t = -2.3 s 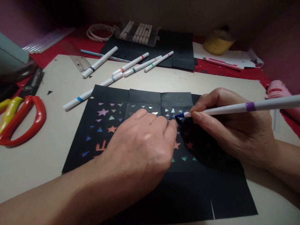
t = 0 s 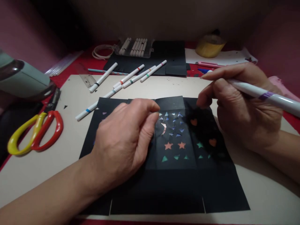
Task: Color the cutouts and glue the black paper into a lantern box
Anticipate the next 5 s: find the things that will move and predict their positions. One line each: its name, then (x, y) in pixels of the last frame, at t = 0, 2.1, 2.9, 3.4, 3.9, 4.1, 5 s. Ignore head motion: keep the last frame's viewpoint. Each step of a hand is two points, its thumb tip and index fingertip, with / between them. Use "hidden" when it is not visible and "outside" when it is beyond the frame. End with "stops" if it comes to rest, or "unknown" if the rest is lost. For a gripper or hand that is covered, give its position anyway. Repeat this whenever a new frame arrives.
white marker with blue tip and purple band: (255, 92) (252, 76) hidden hidden hidden hidden (80, 90)
right hand: (213, 81)/(205, 79) (225, 62)/(220, 72) unknown

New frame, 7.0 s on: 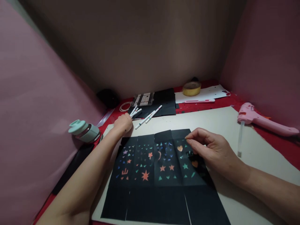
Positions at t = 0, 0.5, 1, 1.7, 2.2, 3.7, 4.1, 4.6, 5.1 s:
black paper with colored cutouts: (155, 174) (155, 174) (155, 174) (155, 174) (155, 174) (164, 170) (164, 170) (169, 162) (164, 164)
bunch of white markers: (134, 113) (138, 93) (140, 96) (143, 99) stops
pair of white markers with green bands: (149, 117) (149, 117) (149, 117) (151, 105) (142, 95) hidden hidden hidden hidden
left hand: (133, 122)/(129, 118) (135, 104)/(132, 102) unknown
right hand: (187, 140)/(188, 145) (184, 141)/(186, 147) (185, 139)/(186, 144) (184, 142)/(187, 147) (187, 140)/(188, 145) (193, 134)/(195, 125) (194, 133)/(195, 126) (196, 132)/(195, 126) (198, 126)/(202, 122)

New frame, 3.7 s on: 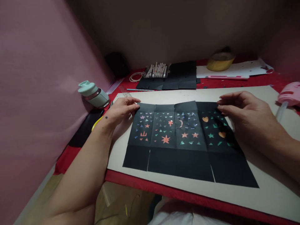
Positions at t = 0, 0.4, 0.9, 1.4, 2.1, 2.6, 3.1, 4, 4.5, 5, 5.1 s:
black paper with colored cutouts: (177, 139) (178, 139) (182, 133) (177, 134) (170, 137) (168, 137) (168, 131) (170, 132) stops
red and yellow scissors: (97, 121) (97, 121) hidden hidden hidden hidden hidden (105, 120) (96, 123) (163, 209) outside
left hand: (142, 107)/(142, 103) (142, 107)/(137, 108) (142, 106)/(136, 107) unknown
right hand: (218, 107)/(221, 99) (220, 106)/(221, 99) (221, 106)/(223, 99) (228, 99)/(234, 94) (227, 98)/(229, 94) (223, 103)/(220, 96) (223, 107)/(233, 102) unknown

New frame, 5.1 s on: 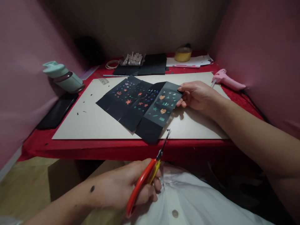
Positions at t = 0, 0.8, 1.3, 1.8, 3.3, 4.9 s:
red and yellow scissors: (150, 172) (149, 158) (150, 155) (150, 154) (147, 159) hidden
left hand: (160, 198)/(159, 189) (157, 175)/(156, 168) (159, 172)/(153, 166) (163, 164)/(152, 169) (151, 177)/(150, 175) unknown

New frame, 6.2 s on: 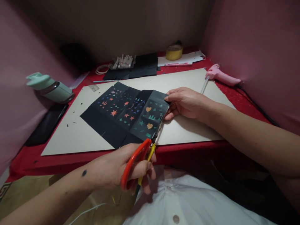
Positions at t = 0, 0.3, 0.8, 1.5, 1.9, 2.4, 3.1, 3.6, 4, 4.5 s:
red and yellow scissors: (144, 154) (145, 152) (144, 154) (145, 154) (145, 153) (145, 152) (145, 151) stops
left hand: (161, 165)/(155, 168) (160, 164)/(154, 175) (160, 167)/(147, 174) (158, 166)/(150, 168) (160, 165)/(148, 168) (157, 163)/(148, 166) (158, 161)/(147, 170) (160, 159)/(151, 165) (158, 159)/(153, 167) (161, 160)/(148, 168)

